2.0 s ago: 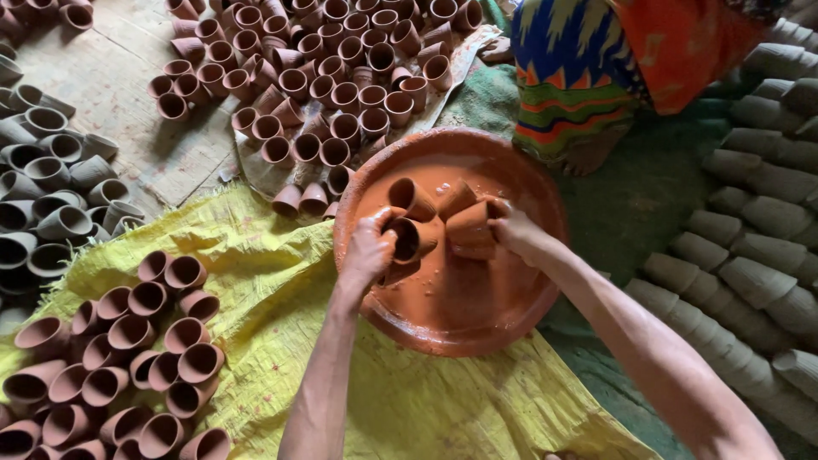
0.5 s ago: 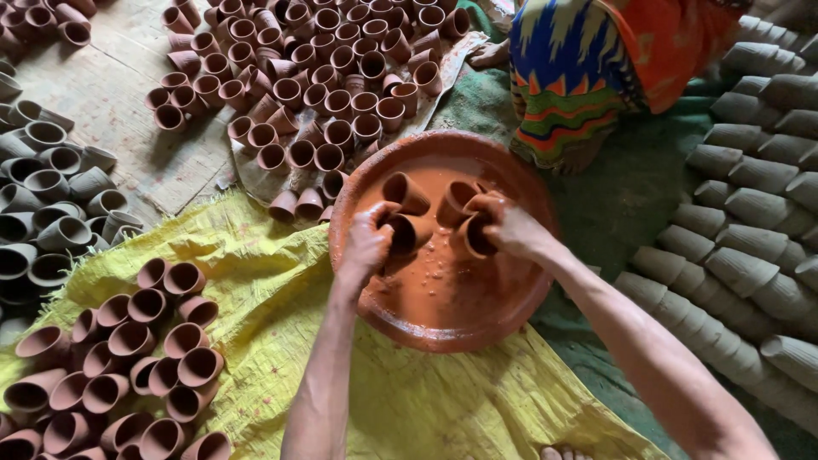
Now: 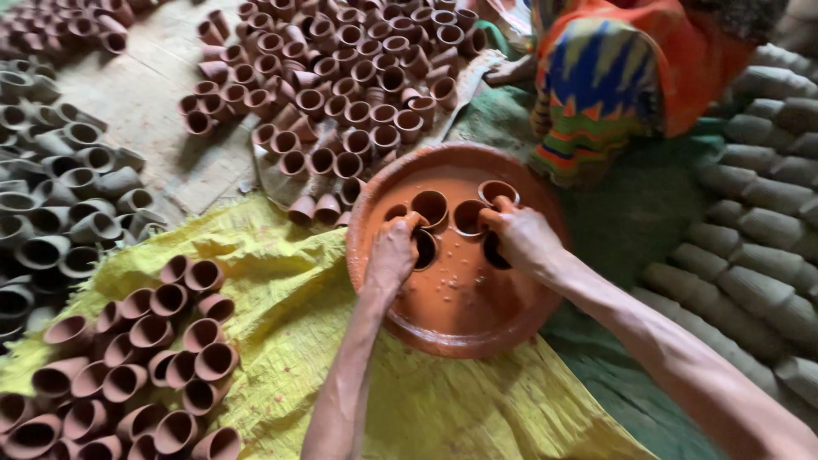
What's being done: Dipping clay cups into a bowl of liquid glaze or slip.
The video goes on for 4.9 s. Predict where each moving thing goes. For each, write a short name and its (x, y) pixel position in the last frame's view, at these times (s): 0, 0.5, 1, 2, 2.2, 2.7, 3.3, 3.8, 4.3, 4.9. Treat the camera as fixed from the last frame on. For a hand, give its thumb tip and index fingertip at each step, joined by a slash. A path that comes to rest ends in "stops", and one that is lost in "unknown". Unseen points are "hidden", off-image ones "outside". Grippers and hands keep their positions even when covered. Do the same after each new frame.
bunch of four clay cups: (417, 227) (406, 219) (411, 212) (406, 211) (409, 204) (408, 202) (404, 206) (403, 210) (406, 217) (400, 208)
bunch of four clay cups: (489, 220) (494, 219) (498, 209) (505, 206) (512, 205) (512, 206) (508, 209) (510, 204) (518, 205) (521, 202)
left hand: (404, 233)/(421, 219) (392, 198)/(398, 176) (390, 215)/(402, 205) (389, 213)/(400, 203) (391, 206)/(399, 192) (388, 206)/(399, 191) (381, 213)/(395, 202) (382, 216)/(394, 204) (387, 220)/(400, 208) (393, 215)/(402, 203)
right hand: (500, 236)/(483, 223) (503, 216)/(488, 212) (516, 217)/(501, 205) (524, 208)/(506, 196) (527, 196)/(508, 177) (532, 208)/(518, 194) (528, 210)/(508, 198) (540, 200)/(513, 193) (549, 197)/(522, 186) (540, 195)/(519, 182)

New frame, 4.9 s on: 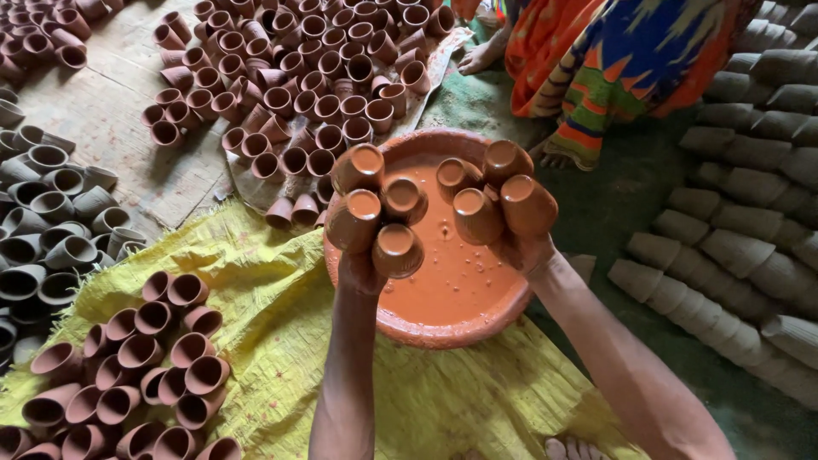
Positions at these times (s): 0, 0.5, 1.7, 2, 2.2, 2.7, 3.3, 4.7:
bunch of four clay cups: (376, 210) (373, 192) (360, 203) (366, 204) (360, 186) (362, 196) (347, 190) (340, 183)
bunch of four clay cups: (496, 193) (498, 177) (497, 187) (498, 191) (510, 175) (488, 186) (492, 184) (474, 164)
left hand: (369, 217)/(378, 204) (359, 198)/(368, 177) (363, 199)/(357, 178) (368, 202)/(370, 187) (360, 200)/(359, 185) (362, 205)/(356, 185) (359, 201)/(344, 176) (328, 192)/(344, 166)
right hand: (514, 185)/(492, 172) (498, 198)/(483, 178) (492, 194)/(478, 174) (483, 191)/(468, 169) (480, 193)/(463, 168) (480, 215)/(477, 209) (498, 195)/(472, 161) (506, 177)/(472, 165)

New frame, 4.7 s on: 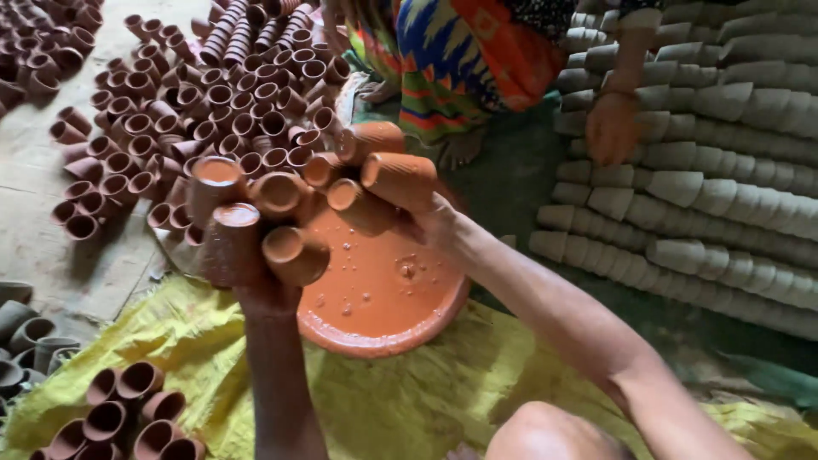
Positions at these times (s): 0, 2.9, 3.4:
bunch of four clay cups: (256, 220) outside outside
bunch of four clay cups: (368, 176) hidden outside
left hand: (245, 230)/(256, 204) outside outside
right hand: (395, 181)/(368, 178) outside outside

